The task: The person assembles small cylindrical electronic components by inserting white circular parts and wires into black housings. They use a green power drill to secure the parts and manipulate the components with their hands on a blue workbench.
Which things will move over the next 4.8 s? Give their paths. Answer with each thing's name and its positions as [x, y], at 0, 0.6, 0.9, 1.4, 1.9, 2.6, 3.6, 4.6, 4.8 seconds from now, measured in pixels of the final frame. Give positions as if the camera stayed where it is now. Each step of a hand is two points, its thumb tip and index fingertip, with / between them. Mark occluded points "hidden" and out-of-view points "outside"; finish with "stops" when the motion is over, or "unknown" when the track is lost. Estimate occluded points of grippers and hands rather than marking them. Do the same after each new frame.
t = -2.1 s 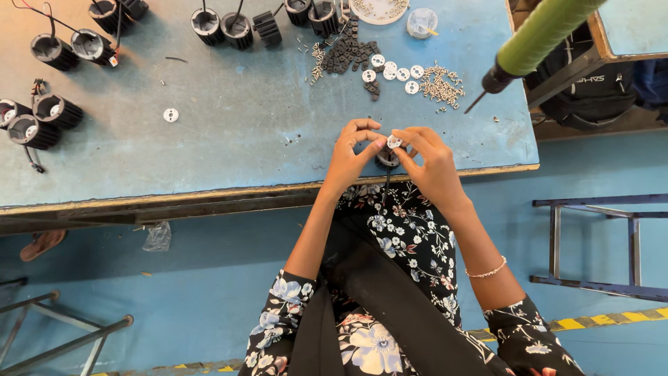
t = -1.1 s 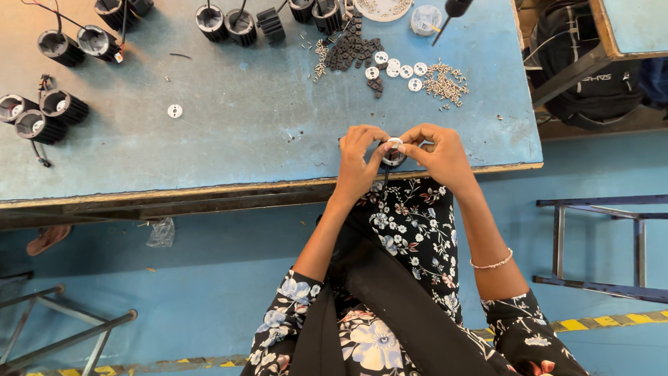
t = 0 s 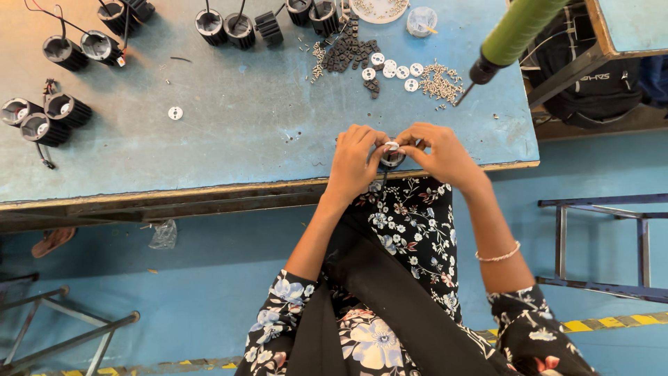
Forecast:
white circular LED disc: [391, 146] [392, 143] [391, 143] [395, 145] [390, 146] [391, 143] [391, 131] stops
small paste applicator stick: [431, 30] [431, 30] [431, 30] [431, 30] [431, 30] [431, 30] hidden [429, 14] [432, 19]
left hand: [386, 148]/[385, 143] [390, 146]/[386, 142] [389, 147]/[384, 142] [386, 148]/[377, 125] [387, 150]/[371, 129] [386, 149]/[386, 142] [384, 136]/[385, 128] stops
right hand: [402, 150]/[399, 144] [399, 144]/[396, 142] [397, 146]/[397, 142] [405, 147]/[402, 144] [403, 150]/[401, 140] [394, 152]/[394, 139] [402, 128]/[397, 123] [438, 14]/[434, 13] [442, 14]/[440, 14]

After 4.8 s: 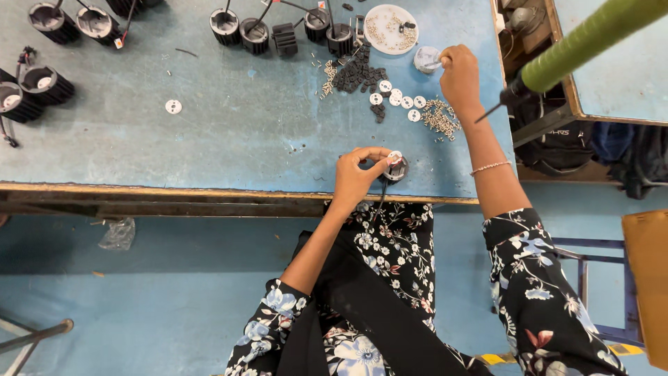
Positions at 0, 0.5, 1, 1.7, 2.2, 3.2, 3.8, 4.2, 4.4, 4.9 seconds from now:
small paste applicator stick: [436, 63] [444, 62] [454, 83] [442, 118] [414, 154] [401, 165] stops
right hand: [444, 59]/[443, 59] [453, 59]/[452, 55] [458, 65]/[457, 71] [459, 126]/[453, 124] [435, 160]/[429, 158] [416, 177]/[415, 168] [413, 180]/[411, 171] [421, 169]/[421, 164] [420, 168]/[421, 163] [417, 172]/[418, 167]

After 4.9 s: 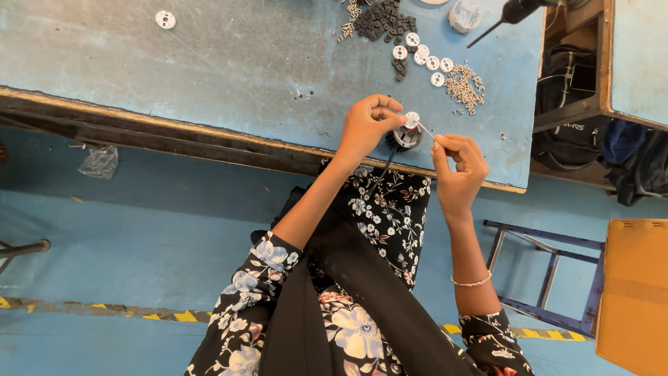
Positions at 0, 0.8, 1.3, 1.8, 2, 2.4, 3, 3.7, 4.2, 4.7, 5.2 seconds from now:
small paste applicator stick: [426, 129] [426, 129] [425, 135] [426, 133] [421, 134] [425, 125] [427, 128] [419, 132] [421, 136] [423, 116] [431, 117]
right hand: [436, 143]/[438, 137] [436, 141]/[439, 136] [436, 149]/[438, 143] [435, 145]/[436, 140] [429, 149]/[432, 143] [440, 139]/[437, 134] [441, 142]/[438, 139] [437, 142]/[435, 143] [437, 140]/[438, 139] [435, 129]/[433, 126] [440, 134]/[438, 130]

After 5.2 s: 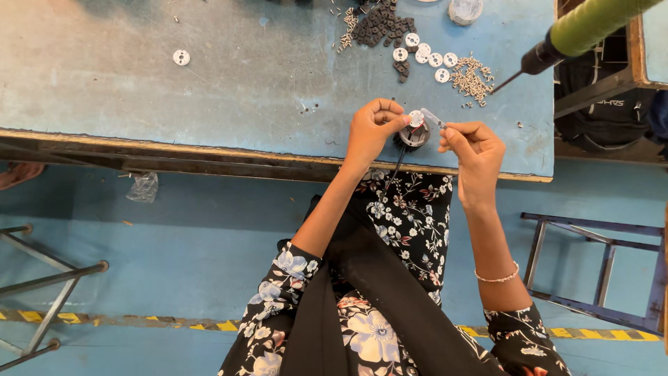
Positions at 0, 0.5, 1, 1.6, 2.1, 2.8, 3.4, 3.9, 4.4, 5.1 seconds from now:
small paste applicator stick: [432, 117] [435, 113] [439, 113] [480, 35] [480, 16] stops
left hand: [407, 118]/[400, 111] [407, 118]/[399, 112] [405, 120]/[399, 113] [406, 119]/[400, 113] [403, 121]/[395, 117] [400, 130]/[397, 122] [404, 143]/[410, 132] [404, 139]/[405, 132] [404, 139]/[402, 131] [407, 135]/[403, 128]
right hand: [450, 131]/[448, 128] [453, 128]/[451, 125] [457, 128]/[455, 125] [486, 52]/[485, 52] [513, 63]/[508, 66] [424, 129]/[420, 122] [429, 133]/[422, 126] [425, 132]/[423, 127] stops

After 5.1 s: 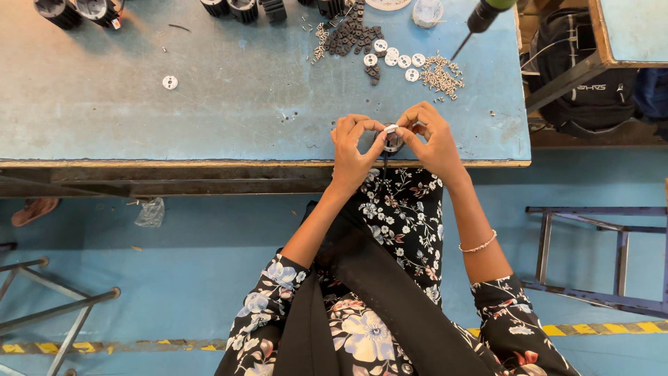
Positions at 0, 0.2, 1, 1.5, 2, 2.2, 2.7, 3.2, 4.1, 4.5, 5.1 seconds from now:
white circular LED disc: [391, 128] [392, 129] [393, 131] [391, 130] [390, 132] [389, 133] [385, 142] stops
left hand: [386, 136]/[382, 130] [386, 137]/[382, 130] [386, 140]/[382, 133] [387, 138]/[381, 134] [386, 139]/[379, 135] [384, 141]/[378, 135] [386, 160]/[375, 136] [383, 167]/[381, 145] [383, 163]/[378, 140] [379, 152]/[377, 142] [380, 150]/[376, 144]
right hand: [399, 130]/[400, 127] [398, 129]/[402, 126] [397, 132]/[401, 132] [396, 136]/[399, 132] [396, 135]/[399, 133] [396, 135]/[397, 135] [391, 141]/[396, 142] stops

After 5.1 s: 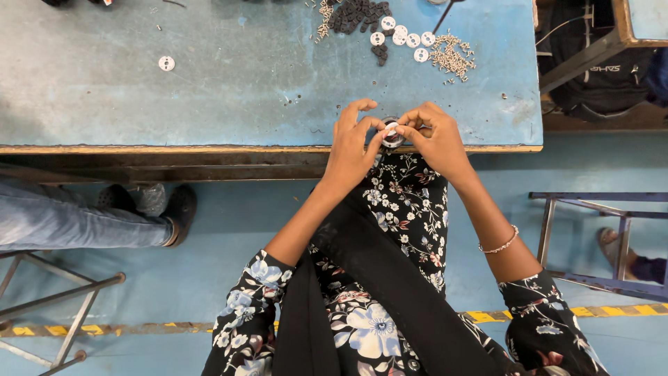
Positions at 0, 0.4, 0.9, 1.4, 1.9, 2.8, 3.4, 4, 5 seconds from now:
white circular LED disc: [391, 128] [391, 130] [389, 135] [391, 134] [391, 135] hidden hidden [393, 147] [387, 152]
black cylindrical housing with wire: [391, 135] [391, 137] [389, 141] [390, 140] [391, 139] [395, 146] [395, 150] [392, 149] [390, 157]
left hand: [385, 135]/[380, 129] [383, 139]/[378, 132] [380, 140]/[377, 136] [386, 139]/[378, 135] [386, 139]/[378, 131] [391, 159]/[397, 138] [399, 168]/[403, 147] [387, 171]/[389, 145] [384, 172]/[385, 147]
right hand: [398, 129]/[399, 126] [397, 130]/[398, 128] [397, 135]/[398, 130] [398, 133]/[399, 130] [397, 135]/[401, 133] [404, 142]/[410, 136] [400, 148]/[402, 143] [410, 154]/[395, 146] [382, 176]/[381, 135]

